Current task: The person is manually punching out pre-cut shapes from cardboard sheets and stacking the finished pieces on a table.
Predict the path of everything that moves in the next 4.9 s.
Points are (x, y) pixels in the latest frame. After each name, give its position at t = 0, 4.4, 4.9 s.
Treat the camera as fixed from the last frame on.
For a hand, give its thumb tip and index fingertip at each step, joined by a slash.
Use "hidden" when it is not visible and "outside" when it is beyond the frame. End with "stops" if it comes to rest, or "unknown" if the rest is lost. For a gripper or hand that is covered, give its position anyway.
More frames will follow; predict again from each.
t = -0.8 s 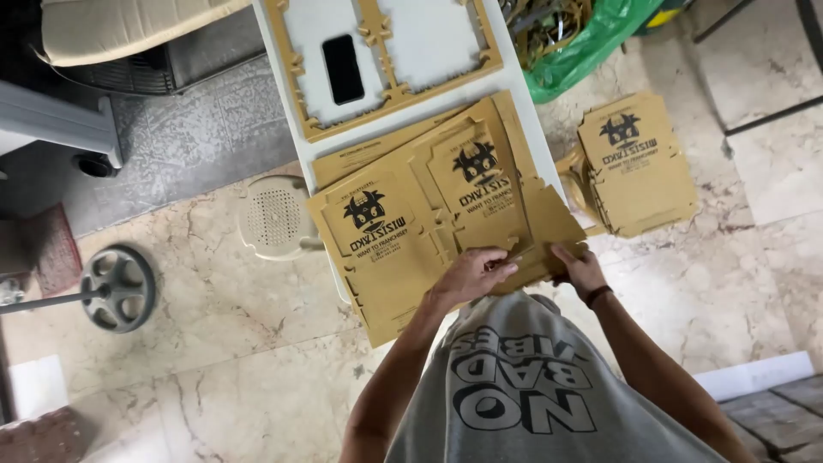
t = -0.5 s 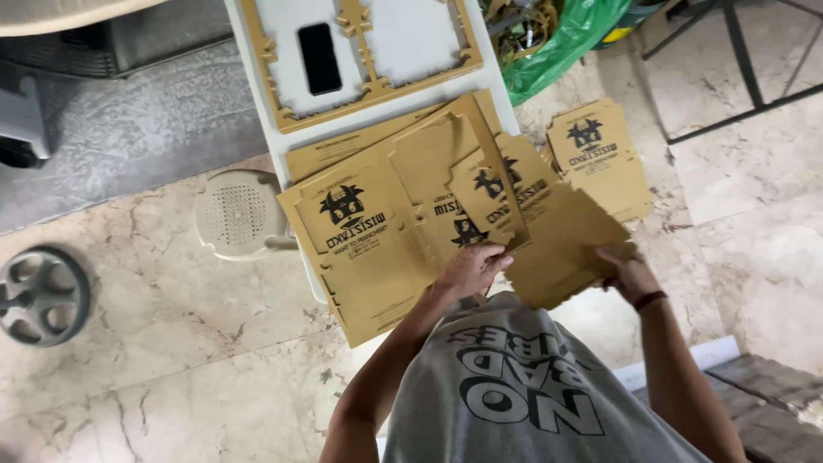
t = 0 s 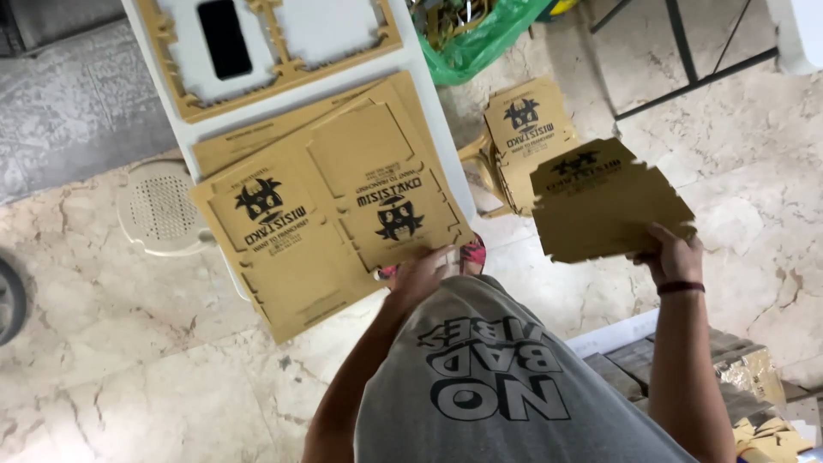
bunch of printed cardboard box blanks: (607, 202) (479, 154) (479, 154)
die-cut cardboard outer frame: (332, 210) outside (248, 227)
left hand: (449, 264)/(453, 247) outside (262, 323)/(264, 315)
right hand: (646, 225)/(658, 230) (433, 335)/(447, 328) (434, 219)/(462, 210)

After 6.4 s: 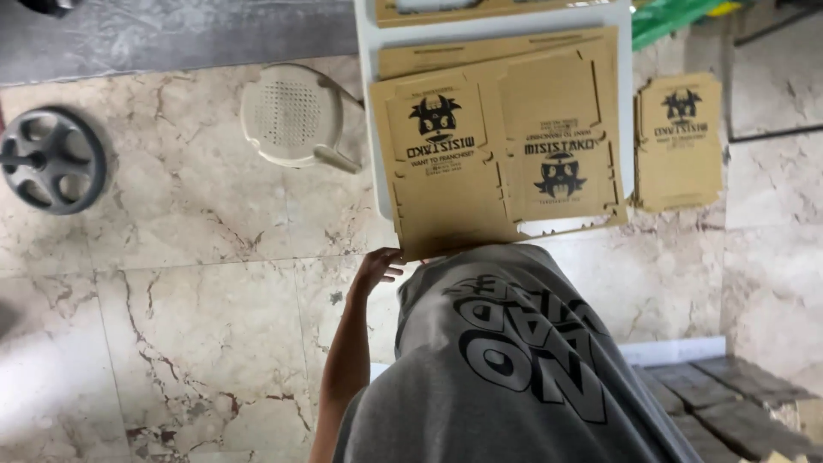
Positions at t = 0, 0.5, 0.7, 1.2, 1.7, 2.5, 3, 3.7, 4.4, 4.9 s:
die-cut cardboard outer frame: (498, 148) (498, 145) (495, 145) (515, 131) (538, 133) (531, 139) (508, 150) (536, 125) (541, 121) (491, 131)
loose bunch of printed cardboard box blanks: (441, 157) (445, 157) (444, 155) (454, 140) (460, 145) (454, 155) (445, 155) (448, 146) (447, 142) (437, 148)
left hand: (404, 251)/(401, 250) (414, 252)/(416, 249) (411, 253)/(410, 250) (469, 217)/(456, 177) (497, 222)/(484, 170) (492, 235)/(485, 183) (476, 237)/(481, 185) (484, 230)/(481, 175) (465, 222)/(479, 175) (407, 222)/(447, 214)

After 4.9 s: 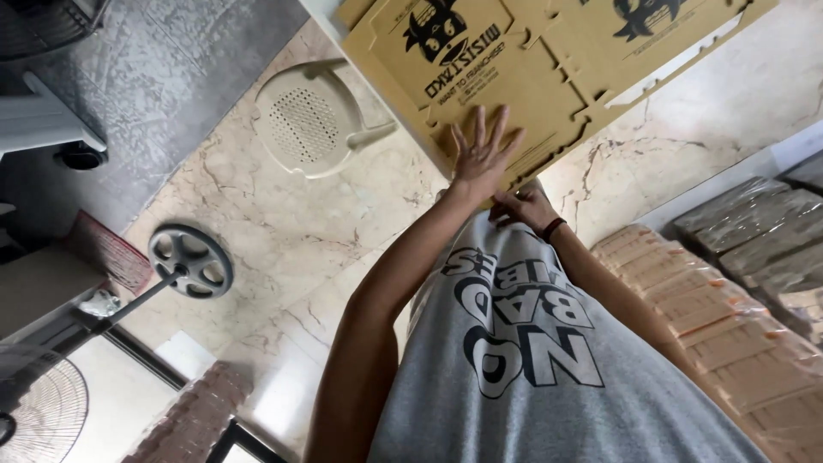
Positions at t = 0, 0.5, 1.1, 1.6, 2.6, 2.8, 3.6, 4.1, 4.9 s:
die-cut cardboard outer frame: (547, 32) (535, 43) (538, 50) (537, 56) (546, 14) (534, 22) (544, 20) (540, 4) (548, 6)
loose bunch of printed cardboard box blanks: (472, 71) (471, 79) (473, 91) (470, 94) (461, 89) (483, 83) stops
left hand: (483, 169)/(523, 133) (493, 171)/(525, 130) (498, 154)/(539, 141) (499, 161)/(538, 139) (543, 200)/(532, 183) (533, 177)/(508, 163) (462, 151)/(426, 116) (451, 147)/(437, 112) (457, 151)/(453, 117)
right hand: (493, 196)/(499, 207) (500, 189)/(504, 207) (507, 193)/(494, 204) (501, 195)/(490, 217) outside outside outside outside outside

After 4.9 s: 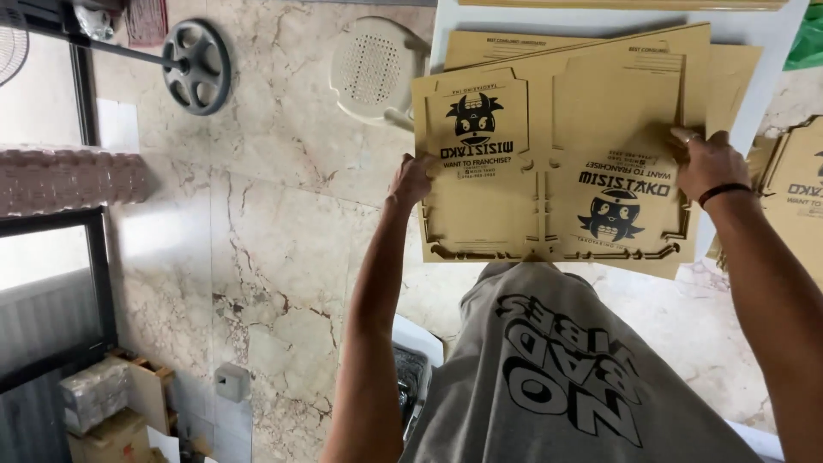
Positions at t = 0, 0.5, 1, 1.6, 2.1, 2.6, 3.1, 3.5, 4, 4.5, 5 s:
die-cut cardboard outer frame: (545, 157) (543, 161) (558, 169) (598, 136) (588, 144) outside outside outside outside outside outside
left hand: (423, 182)/(441, 160) (423, 173)/(434, 154) (439, 177)/(452, 157) (427, 144)/(450, 127) (440, 137)/(456, 121) outside outside outside outside outside outside
right hand: (689, 168)/(672, 126) (700, 159)/(688, 140) (713, 181)/(701, 156) (822, 157)/(793, 120) (791, 155)/(769, 125) outside outside outside outside outside outside

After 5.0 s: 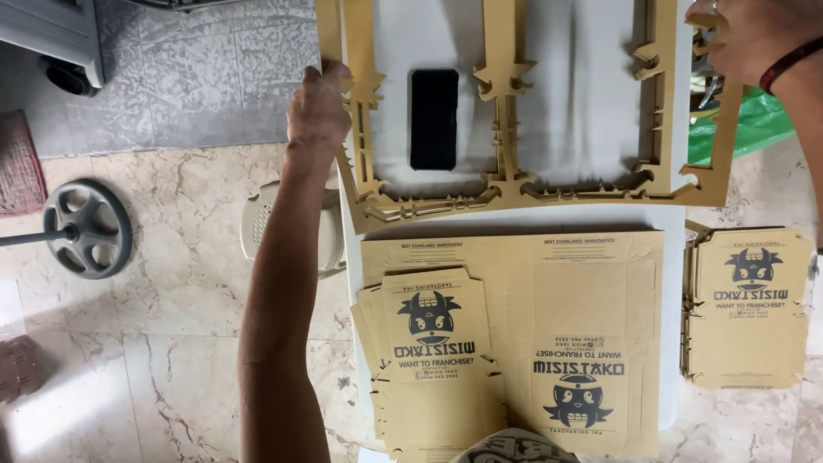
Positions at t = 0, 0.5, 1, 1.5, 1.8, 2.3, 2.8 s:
left hand: (325, 115)/(348, 76) (347, 115)/(371, 76) (359, 122)/(371, 76) (361, 104)/(380, 82) (367, 103)/(374, 73) (361, 109)/(367, 71) (340, 105)/(361, 67)
right hand: (711, 45)/(701, 7) (661, 75)/(660, 35) (657, 87)/(648, 50) (675, 83)/(659, 48) (679, 79)/(670, 44) (688, 64)/(679, 32) (730, 46)/(707, 0)

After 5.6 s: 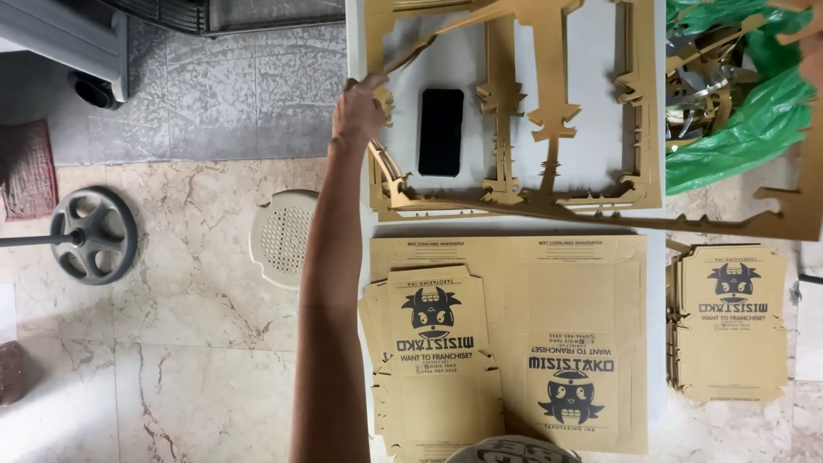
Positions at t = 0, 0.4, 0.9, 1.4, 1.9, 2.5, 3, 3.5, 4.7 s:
die-cut cardboard outer frame: (554, 118) (569, 159) (525, 355) (525, 350) (517, 346) (513, 334) (509, 346) (512, 354) (516, 387)
left hand: (366, 105)/(387, 78) (360, 193)/(378, 148) (400, 363)/(403, 340) (397, 348)/(414, 326) (389, 356)/(407, 329) (401, 332)/(395, 315) (402, 419)/(398, 393) (435, 454)/(443, 445) outside

